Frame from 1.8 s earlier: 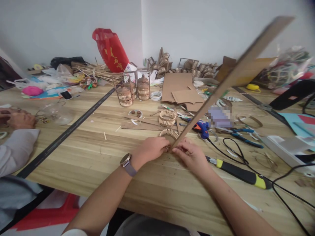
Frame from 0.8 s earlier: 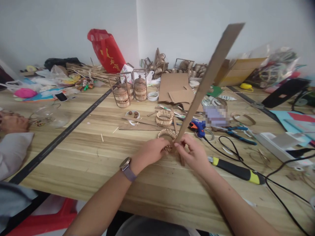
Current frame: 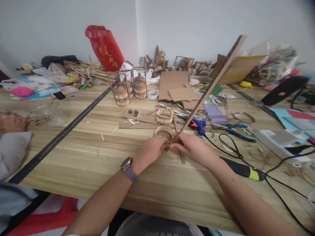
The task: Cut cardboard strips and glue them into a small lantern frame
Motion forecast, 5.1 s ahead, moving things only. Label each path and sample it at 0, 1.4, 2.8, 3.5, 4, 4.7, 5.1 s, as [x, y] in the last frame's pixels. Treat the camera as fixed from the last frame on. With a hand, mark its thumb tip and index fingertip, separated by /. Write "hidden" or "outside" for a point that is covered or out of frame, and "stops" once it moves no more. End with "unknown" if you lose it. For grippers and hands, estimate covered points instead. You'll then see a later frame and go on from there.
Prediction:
long cardboard strip: [207, 94] [195, 118] [160, 109] [161, 106] [163, 106] [166, 106] [169, 109]
black and yellow utility knife: [237, 168] [237, 168] [186, 148] [186, 148] [187, 148] [187, 148] [193, 143]
left hand: [164, 144]/[167, 146] [184, 158]/[177, 160] [174, 137]/[171, 135] [176, 140]/[175, 133] [175, 140]/[175, 133] [177, 142]/[178, 139] [177, 144]/[177, 142]
right hand: [171, 144]/[173, 144] [181, 140]/[181, 141] [181, 154]/[180, 144] [182, 153]/[181, 144] [182, 154]/[181, 144] [183, 154]/[182, 144] [188, 149]/[186, 140]

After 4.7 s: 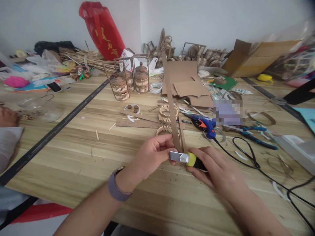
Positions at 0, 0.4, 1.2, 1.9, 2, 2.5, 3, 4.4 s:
long cardboard strip: [171, 104] [175, 108] [175, 103] [180, 109] [179, 107] [181, 109] [180, 108] [165, 93]
black and yellow utility knife: [197, 163] [205, 156] [199, 163] [202, 164] [201, 164] [204, 162] [207, 159] [209, 176]
left hand: [183, 151]/[184, 147] [183, 154]/[183, 149] [183, 155]/[182, 154] [184, 156]/[185, 152] [184, 157]/[185, 153] [183, 156]/[185, 146] [184, 157]/[187, 146] [162, 140]/[162, 143]
right hand: [189, 165]/[188, 152] [196, 159]/[193, 147] [192, 165]/[189, 153] [194, 168]/[191, 153] [193, 169]/[190, 153] [196, 166]/[191, 151] [196, 163]/[193, 150] [204, 146]/[183, 152]

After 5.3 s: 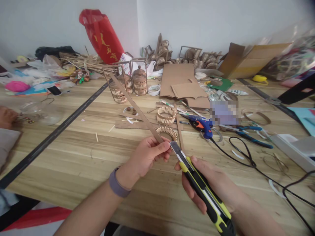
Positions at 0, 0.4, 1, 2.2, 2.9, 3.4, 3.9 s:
long cardboard strip: [139, 111] [139, 111] [135, 104] [156, 108] [182, 105] [202, 87] [225, 102]
black and yellow utility knife: [201, 187] [202, 188] [206, 194] [226, 161] [235, 174] stops
left hand: [175, 143]/[170, 145] [174, 144]/[172, 145] [175, 146]/[171, 145] [186, 162]/[180, 157] [185, 163]/[182, 179] [188, 167]/[184, 177] [168, 150]/[170, 145]
right hand: [187, 156]/[172, 166] [187, 157]/[173, 168] [186, 157]/[172, 168] [215, 158]/[215, 152] [192, 149]/[189, 152] [207, 146]/[198, 138] [196, 132]/[195, 134]

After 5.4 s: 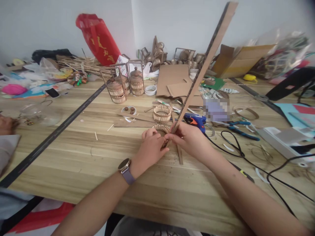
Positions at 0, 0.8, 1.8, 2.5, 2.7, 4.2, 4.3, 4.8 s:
long cardboard strip: [198, 79] [179, 89] [179, 87] [129, 72] [139, 108] [146, 115] stops
blue hot glue gun: [196, 121] [196, 121] [210, 135] [201, 146] [195, 149] [187, 145] stops
left hand: [168, 149]/[165, 144] [164, 145]/[160, 148] [164, 145]/[159, 147] [138, 120]/[137, 127] [135, 125]/[133, 129] [161, 141]/[163, 142] stops
right hand: [166, 135]/[169, 135] [190, 122]/[193, 129] [199, 139]/[199, 138] [189, 154]/[191, 153] [187, 155]/[189, 160] [181, 151]/[186, 156] stops

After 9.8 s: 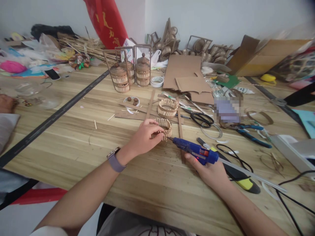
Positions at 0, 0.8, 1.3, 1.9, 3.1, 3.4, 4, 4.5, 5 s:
right hand: [186, 152]/[187, 154] [185, 156]/[188, 158] [183, 154]/[191, 161] [183, 154]/[189, 160] [182, 154]/[185, 157] [183, 155]/[187, 159] [183, 154]/[189, 159] [183, 153]/[189, 159] [184, 153]/[187, 157]

